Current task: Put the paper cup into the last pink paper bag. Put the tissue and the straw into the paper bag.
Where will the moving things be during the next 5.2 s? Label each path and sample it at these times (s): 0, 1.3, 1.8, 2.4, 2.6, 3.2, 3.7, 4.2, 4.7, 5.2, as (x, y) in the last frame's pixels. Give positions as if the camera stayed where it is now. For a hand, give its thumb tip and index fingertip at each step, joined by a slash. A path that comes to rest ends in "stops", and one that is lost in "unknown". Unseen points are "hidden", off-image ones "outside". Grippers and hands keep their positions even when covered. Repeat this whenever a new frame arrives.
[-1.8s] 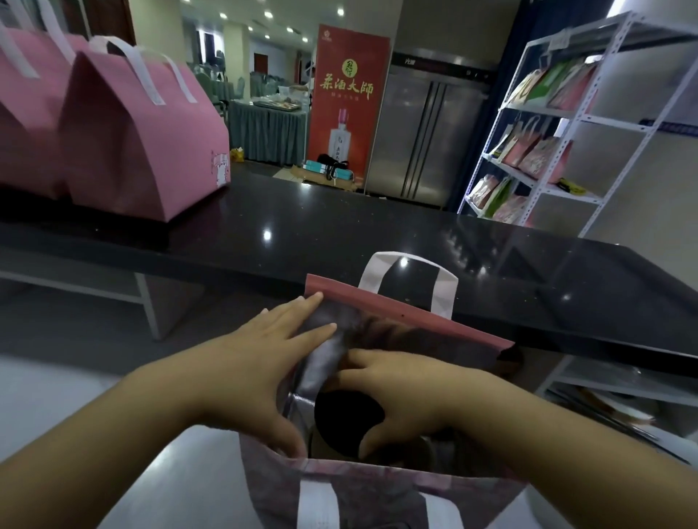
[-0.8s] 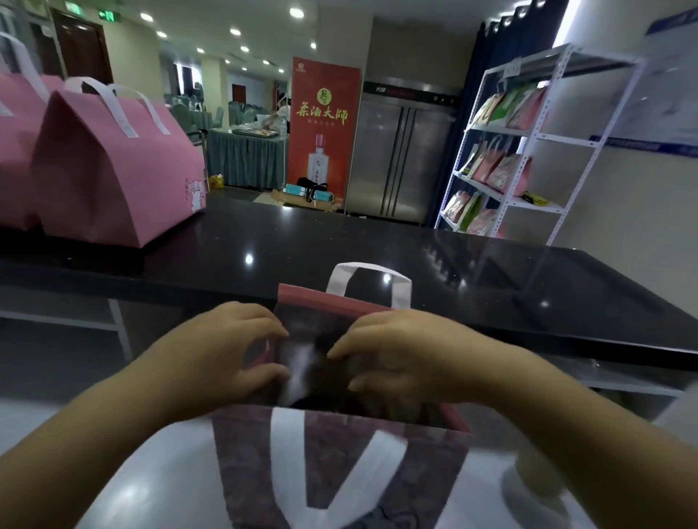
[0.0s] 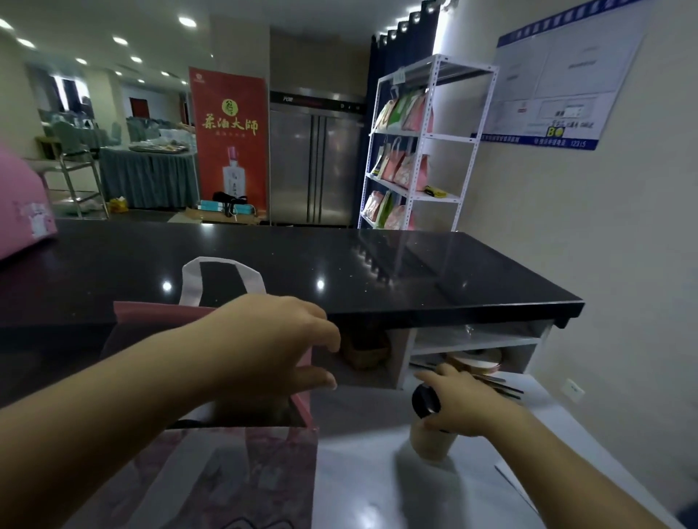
pink paper bag with cat print: (207, 447) (207, 461) (217, 472) (223, 478) (223, 475) (370, 440) stops
paper cup with black lid: (433, 423) (214, 391) (230, 442) (228, 449) (225, 445) (210, 426) hidden hidden hidden hidden
white tissue: (515, 482) (515, 482) (515, 482) (515, 482) (515, 482) (515, 482) (515, 482) (515, 482) (527, 498) (520, 503)
left hand: (340, 382)/(349, 344) (131, 420)/(165, 331) (111, 495)/(164, 335) (123, 470)/(152, 320) (129, 464)/(151, 317) (143, 382)/(171, 336) outside/(485, 465) (560, 524)/(535, 491) (529, 479)/(508, 443) (511, 474)/(519, 469)
right hand: (418, 423)/(414, 368) (214, 426)/(181, 361) (253, 449)/(204, 412) (253, 434)/(207, 421) (251, 436)/(209, 419) (267, 377)/(255, 330) (564, 517)/(527, 444) (615, 517)/(604, 482) (563, 484)/(569, 473) (558, 481)/(568, 471)

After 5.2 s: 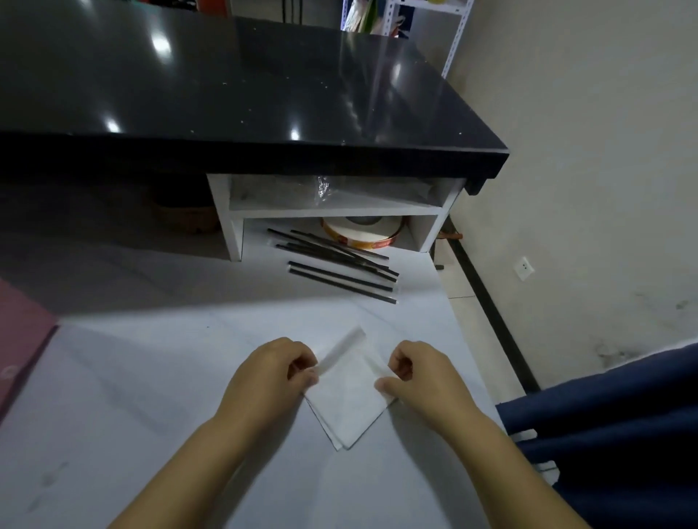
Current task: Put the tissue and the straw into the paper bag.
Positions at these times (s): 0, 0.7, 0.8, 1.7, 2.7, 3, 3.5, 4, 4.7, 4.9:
pink paper bag with cat print: (20, 344) (20, 344) (20, 344) (20, 344) (20, 344) (20, 344) (20, 344) (20, 344) outside outside
white tissue: (349, 389) (326, 412) (326, 410) (328, 369) (55, 247) outside outside outside hidden hidden
black wrapped straws: (341, 281) (341, 281) (341, 281) (333, 281) (166, 108) outside hidden hidden hidden hidden
left hand: (315, 372)/(318, 370) (294, 382)/(308, 390) (297, 378)/(308, 389) (295, 345)/(300, 339) outside unknown
right hand: (377, 381)/(393, 372) (363, 370)/(356, 368) (368, 366)/(361, 371) (379, 295)/(371, 282) (238, 203)/(229, 198) outside outside outside outside unknown

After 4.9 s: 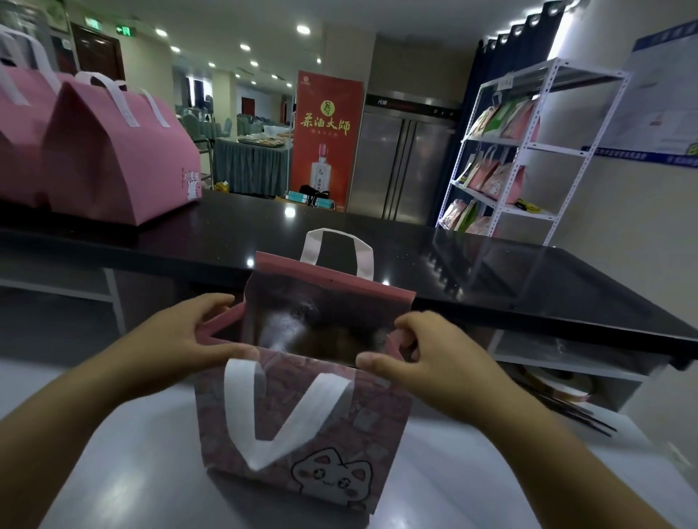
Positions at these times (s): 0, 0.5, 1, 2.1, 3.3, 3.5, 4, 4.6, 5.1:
pink paper bag with cat print: (308, 387) (312, 392) (312, 402) (310, 413) (309, 388) (312, 392) (312, 390) (310, 397) (307, 403)
left hand: (254, 357)/(247, 291) (272, 381)/(260, 325) (262, 369)/(270, 346) (248, 355)/(269, 333) (241, 391)/(237, 367) (241, 403)/(238, 365) (231, 417)/(234, 379) (255, 347)/(277, 341) (255, 346)/(275, 337)
right hand: (361, 365)/(387, 342) (368, 374)/(375, 362) (372, 363)/(369, 347) (365, 363)/(362, 337) (386, 414)/(385, 364) (392, 419)/(381, 385) (387, 435)/(378, 401) (376, 359)/(352, 346) (389, 358)/(364, 349)

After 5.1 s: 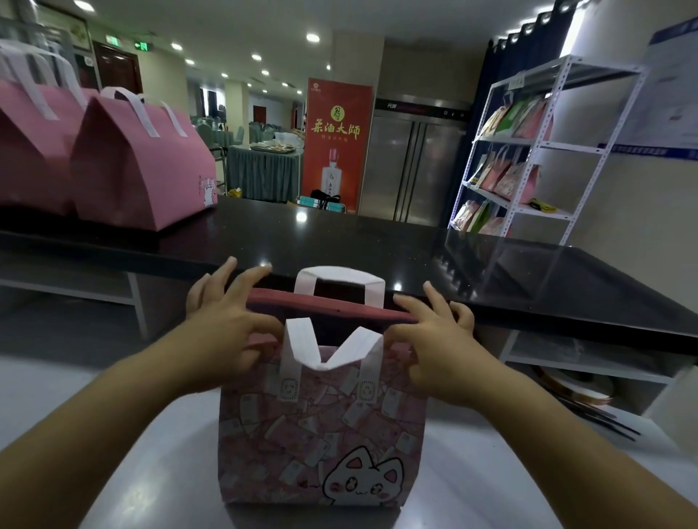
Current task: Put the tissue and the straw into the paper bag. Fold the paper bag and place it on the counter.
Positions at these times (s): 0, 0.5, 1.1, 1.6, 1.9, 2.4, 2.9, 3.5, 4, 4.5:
pink paper bag with cat print: (322, 404) (321, 415) (321, 419) (322, 419) (322, 422) (317, 426) (318, 417) (217, 258) (199, 164) (204, 184)
left hand: (271, 345)/(290, 336) (263, 357)/(279, 343) (262, 390)/(272, 370) (316, 359)/(323, 332) (314, 360)/(308, 346) (274, 349)/(277, 345) (235, 350)/(242, 335) (88, 164)/(119, 131) (123, 116)/(139, 102) (190, 206)/(199, 171)
right hand: (402, 357)/(378, 348) (387, 367)/(383, 348) (391, 394)/(373, 363) (335, 367)/(335, 334) (337, 361)/(354, 347) (374, 357)/(394, 361) (393, 334)/(389, 337) (305, 172)/(306, 170) (252, 73)/(248, 82) (202, 149)/(219, 145)

